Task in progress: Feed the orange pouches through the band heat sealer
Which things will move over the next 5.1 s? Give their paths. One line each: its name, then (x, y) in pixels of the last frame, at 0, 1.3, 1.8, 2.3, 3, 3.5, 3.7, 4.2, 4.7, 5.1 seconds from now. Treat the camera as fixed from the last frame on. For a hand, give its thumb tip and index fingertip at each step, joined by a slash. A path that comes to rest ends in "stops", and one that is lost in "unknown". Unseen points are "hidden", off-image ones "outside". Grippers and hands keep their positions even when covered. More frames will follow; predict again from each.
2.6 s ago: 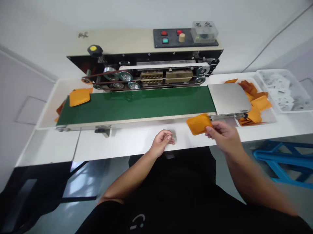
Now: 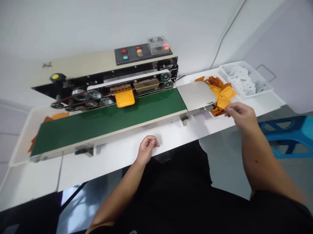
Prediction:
stack of orange pouches: hidden hidden hidden hidden (227, 97) (237, 92) (245, 88) (184, 143) (169, 140) (169, 139)
left hand: (154, 141)/(154, 140) (156, 140)/(156, 140) (156, 140)/(155, 140) (156, 140)/(156, 140) (156, 140)/(155, 140) (157, 140)/(155, 139) (157, 139)/(155, 140) (180, 144)/(178, 134) (166, 142)/(165, 138) (164, 141)/(163, 137)
right hand: (228, 106)/(229, 105) (223, 105)/(219, 100) unknown

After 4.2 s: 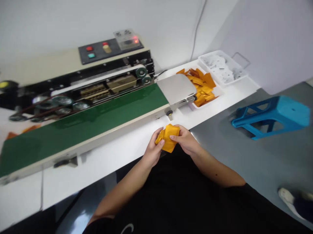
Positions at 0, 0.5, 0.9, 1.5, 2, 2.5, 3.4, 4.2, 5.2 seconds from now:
stack of orange pouches: (168, 138) (155, 137) (155, 137) (145, 139) (138, 133) (135, 131) (134, 143) (125, 130) (139, 130)
orange pouch: hidden hidden hidden (167, 109) (162, 79) (163, 78) (169, 133) (157, 80) (116, 95)
left hand: (164, 140)/(163, 130) (151, 140)/(152, 136) (150, 139)/(150, 136) (141, 138)/(140, 131) (132, 130)/(135, 127) (127, 129)/(132, 127) (128, 141)/(130, 136) (117, 126)/(123, 124) (135, 128)/(136, 124)
right hand: (170, 136)/(172, 131) (157, 134)/(159, 129) (159, 132)/(161, 129) (166, 110)/(168, 110) (165, 83)/(166, 83) (166, 81)/(168, 79) (168, 133)/(172, 137) (157, 85)/(160, 83) (143, 122)/(148, 121)

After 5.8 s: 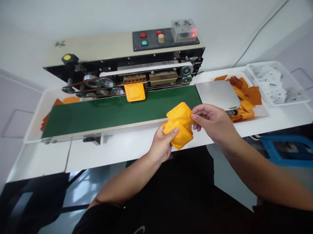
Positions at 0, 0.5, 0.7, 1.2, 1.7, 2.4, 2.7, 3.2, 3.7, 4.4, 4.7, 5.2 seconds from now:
stack of orange pouches: (178, 131) (174, 128) (174, 128) (173, 128) (171, 128) (177, 132) (178, 132) (176, 131) (174, 130) stops
orange pouch: (181, 114) (205, 83) (203, 79) (194, 78) (71, 96) (71, 96) (71, 96) (71, 96) (71, 96) (71, 96) (71, 96) hidden
orange pouch: hidden hidden hidden hidden hidden hidden hidden (190, 120) (209, 96) (198, 79) (191, 80) (170, 84)
left hand: (178, 127)/(175, 122) (173, 123)/(170, 117) (173, 124)/(170, 119) (171, 123)/(169, 119) (169, 124)/(167, 120) (177, 130)/(173, 122) (180, 131)/(175, 123) (178, 129)/(173, 123) (174, 127)/(170, 123) stops
right hand: (187, 116)/(192, 115) (212, 87)/(214, 84) (211, 85)/(212, 81) (199, 83)/(203, 78) (199, 97)/(202, 94) (184, 127)/(182, 124) (186, 124)/(187, 124) (192, 116)/(196, 115) (213, 96)/(215, 90) (202, 86)/(206, 83) (196, 86)/(198, 83) (187, 122)/(186, 118)

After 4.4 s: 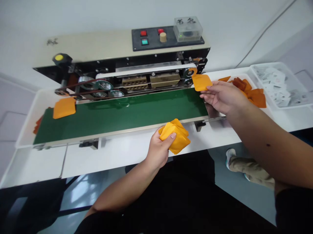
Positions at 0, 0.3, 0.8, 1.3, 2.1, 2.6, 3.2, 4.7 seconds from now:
stack of orange pouches: (175, 136) (174, 136) (175, 137) (179, 142) (176, 138) (176, 140) (175, 138) (178, 142)
orange pouch: (202, 82) (194, 82) (173, 88) (173, 88) (173, 88) (173, 88) (173, 88) hidden
orange pouch: hidden hidden hidden hidden (182, 124) (205, 94) (200, 83) (135, 94)
left hand: (175, 133)/(170, 127) (174, 133)/(169, 127) (175, 135)/(171, 128) (181, 140)/(176, 131) (179, 135)/(175, 131) (178, 136)/(174, 133) (176, 134)/(173, 131) (179, 138)/(176, 133)
right hand: (205, 89)/(210, 86) (199, 89)/(202, 86) (191, 129)/(189, 124) (182, 133)/(184, 134) (186, 127)/(183, 125) (205, 96)/(208, 98) (204, 88)/(206, 85) (189, 127)/(190, 129)

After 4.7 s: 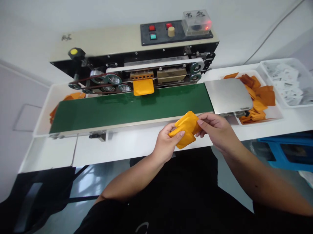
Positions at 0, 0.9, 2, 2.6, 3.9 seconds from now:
orange pouch: (190, 122) (216, 83) (182, 82) stops
orange pouch: hidden (181, 135) (180, 132) (188, 127) (186, 130)
right hand: (194, 121)/(195, 123) (214, 88)/(218, 86) (193, 127)/(192, 122) (194, 127)/(195, 129) (189, 133)/(187, 136)

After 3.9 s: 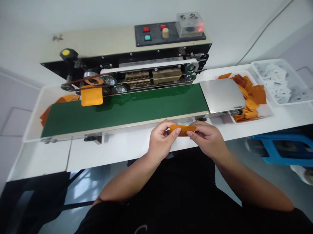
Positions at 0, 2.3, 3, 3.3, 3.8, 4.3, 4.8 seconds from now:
orange pouch: (182, 130) (152, 85) stops
stack of orange pouches: hidden hidden hidden (218, 144) (193, 128) (185, 134) (181, 134)
orange pouch: hidden hidden hidden hidden hidden (198, 121) (217, 80)
left hand: (181, 128)/(177, 130) (191, 145)/(189, 146) (197, 145)/(194, 143) (213, 150)/(207, 132) (194, 132)/(187, 128) (190, 136)/(185, 130) (184, 136)/(179, 132)
right hand: (185, 132)/(183, 135) (244, 98)/(241, 94) unknown

